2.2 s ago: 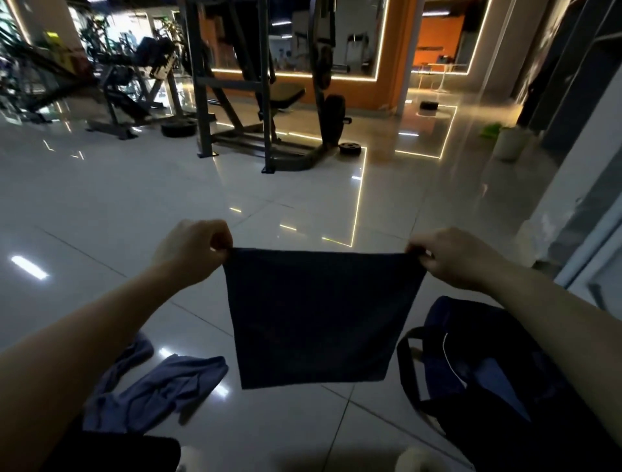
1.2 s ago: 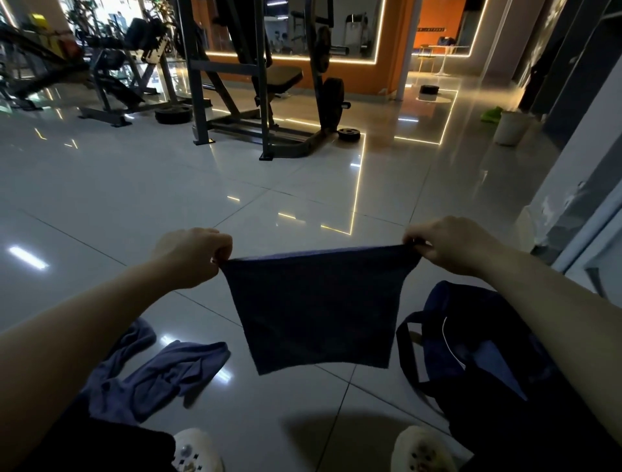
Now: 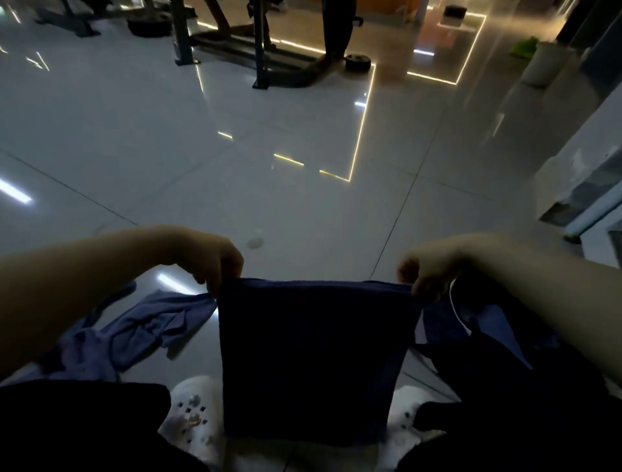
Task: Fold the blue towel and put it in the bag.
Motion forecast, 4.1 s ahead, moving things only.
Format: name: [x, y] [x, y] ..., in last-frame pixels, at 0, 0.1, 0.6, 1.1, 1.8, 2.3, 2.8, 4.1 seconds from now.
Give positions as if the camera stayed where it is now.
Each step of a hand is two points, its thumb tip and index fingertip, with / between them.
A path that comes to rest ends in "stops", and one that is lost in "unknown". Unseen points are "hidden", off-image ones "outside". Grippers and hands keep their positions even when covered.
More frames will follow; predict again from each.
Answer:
blue towel: [313, 358] [307, 347] [304, 307] [302, 303] [303, 288] [304, 317] [298, 304] [318, 207]
left hand: [213, 291]/[227, 285] [222, 290]/[234, 281] [260, 264]/[259, 258] [253, 256]/[255, 254] [266, 241]/[263, 238] [233, 346]/[248, 334] [246, 308]/[243, 310] [212, 73]/[209, 85]
right hand: [414, 292]/[411, 288] [395, 289]/[394, 286] [363, 270]/[361, 268] [353, 255]/[351, 255] [356, 248]/[355, 244] [361, 333]/[355, 333] [361, 315]/[359, 313] [459, 140]/[452, 138]

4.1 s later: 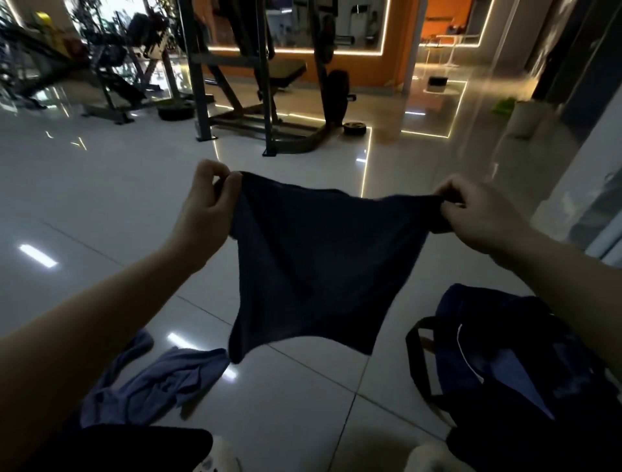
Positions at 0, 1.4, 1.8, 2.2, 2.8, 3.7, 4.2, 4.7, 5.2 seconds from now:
blue towel: [319, 263] [330, 296] [321, 301] [341, 316] [334, 374] [323, 344] [321, 344] [323, 354] [321, 344]
left hand: [233, 167]/[231, 176] [247, 205]/[244, 215] [253, 222]/[245, 223] [256, 257]/[249, 256] [250, 314]/[243, 311] [272, 343]/[271, 340] [267, 345]/[268, 344] [263, 391]/[271, 380] [264, 357]/[267, 354]
right hand: [433, 202]/[427, 200] [448, 236]/[444, 240] [450, 238]/[443, 238] [445, 253]/[440, 255] [437, 326]/[434, 326] [379, 347]/[377, 348] [379, 346]/[376, 348] [380, 391]/[381, 383] [380, 363]/[377, 366]

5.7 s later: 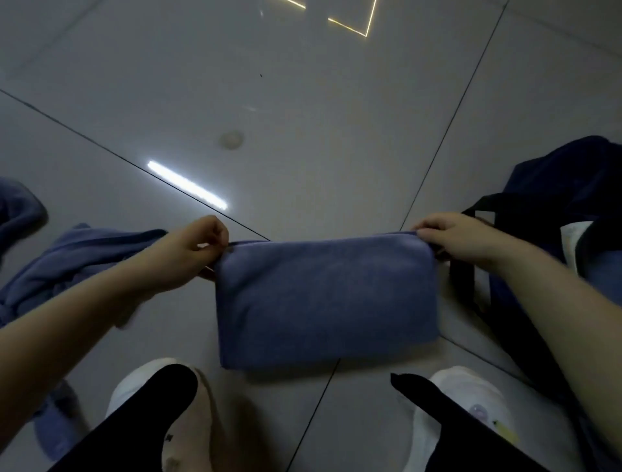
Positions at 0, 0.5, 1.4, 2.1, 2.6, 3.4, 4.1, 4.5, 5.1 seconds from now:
blue towel: [327, 302] [318, 288] [320, 290] [323, 289] [324, 287] [321, 279] [274, 272] [252, 287] [298, 281]
left hand: [220, 246]/[227, 245] [281, 346]/[293, 308] [269, 340]/[282, 275] [266, 288]/[246, 254] [266, 282]/[261, 266] [256, 306]/[242, 254] [216, 295]/[193, 237] [198, 306]/[174, 231] [282, 280]/[289, 256]
right hand: [416, 231]/[408, 236] [338, 323]/[347, 251] [359, 281]/[368, 242] [305, 289]/[302, 255] [305, 287]/[302, 254] [360, 254]/[374, 222] [288, 303]/[268, 222] [261, 323]/[254, 233] [313, 272]/[316, 265]

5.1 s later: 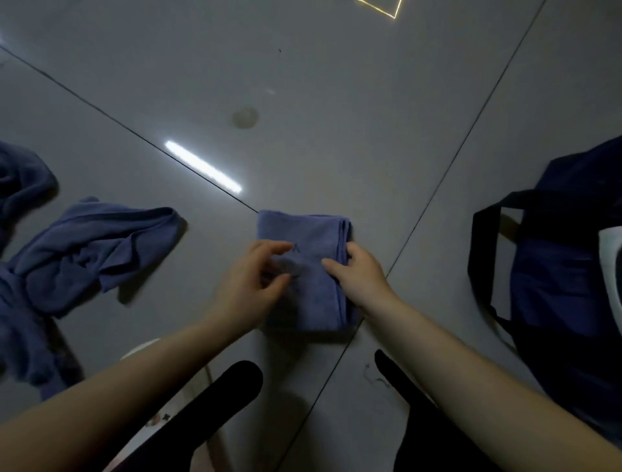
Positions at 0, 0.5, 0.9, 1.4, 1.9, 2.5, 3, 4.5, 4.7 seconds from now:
blue towel: [304, 270] [309, 266] [303, 269] [304, 271] [307, 276] [521, 337] outside outside outside
navy duffel bag: [566, 268] [566, 268] [566, 268] [566, 268] [566, 268] [566, 268] [566, 268] outside outside
left hand: [288, 267]/[297, 242] [303, 295]/[307, 253] [277, 299]/[282, 263] [298, 277]/[301, 234] [308, 301]/[311, 223] [446, 326]/[488, 275] outside [585, 259]/[599, 191] [541, 254]/[550, 190]
right hand: [321, 261]/[325, 254] [331, 276]/[359, 262] [333, 268]/[346, 243] [300, 292]/[317, 240] [294, 307]/[304, 261] [510, 376]/[513, 298] outside outside outside

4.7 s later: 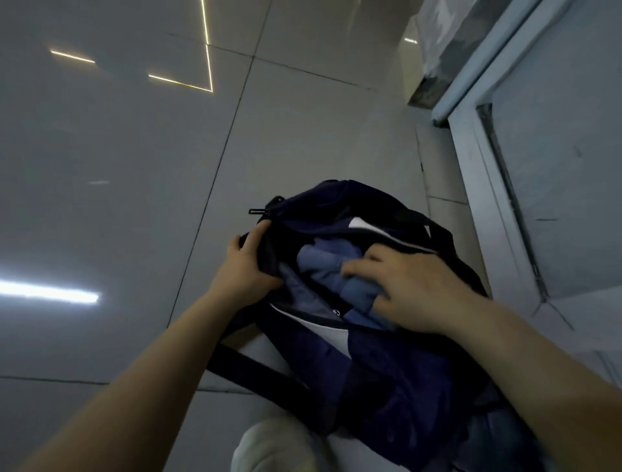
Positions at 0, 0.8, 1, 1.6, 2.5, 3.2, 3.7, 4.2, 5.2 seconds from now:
blue towel: [345, 277] [295, 253] [281, 279] [283, 293] [291, 309] [283, 338] [275, 300] [317, 305] [317, 302]
navy duffel bag: [374, 321] [376, 327] [370, 324] [363, 323] [355, 325] [347, 330] [352, 326] [356, 309] [346, 309]
left hand: [282, 276]/[268, 219] [259, 309]/[245, 240] [249, 321]/[241, 248] [236, 320]/[225, 241] [236, 324]/[231, 232] [199, 341]/[202, 253] [237, 276]/[222, 220] [316, 294]/[300, 263] [302, 277]/[313, 272]
right hand: [368, 283]/[335, 253] [328, 289]/[302, 252] [285, 300]/[285, 250] [316, 313]/[292, 272] [285, 334]/[266, 277] [275, 331]/[241, 299] [294, 277]/[287, 256] [357, 157]/[371, 162] [350, 172]/[361, 174]

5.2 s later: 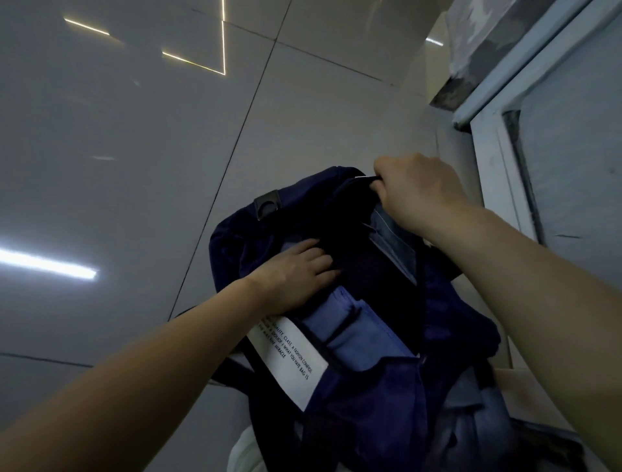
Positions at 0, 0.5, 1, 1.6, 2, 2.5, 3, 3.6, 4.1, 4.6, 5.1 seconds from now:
blue towel: [326, 302] [330, 305] [343, 309] [338, 301] [348, 313] [343, 319] [343, 319] hidden hidden hidden hidden
navy duffel bag: [355, 311] [354, 313] [353, 315] [354, 314] [349, 321] [370, 386] hidden hidden hidden hidden hidden
left hand: [313, 275]/[323, 270] [324, 265]/[332, 257] [354, 301]/[349, 269] [374, 319]/[373, 270] [372, 315]/[355, 262] [299, 383]/[297, 371] unknown
right hand: [375, 170]/[386, 173] [371, 170]/[383, 174] [379, 168]/[392, 173] [376, 167]/[387, 170] [400, 228]/[406, 211] [431, 305]/[448, 265] unknown

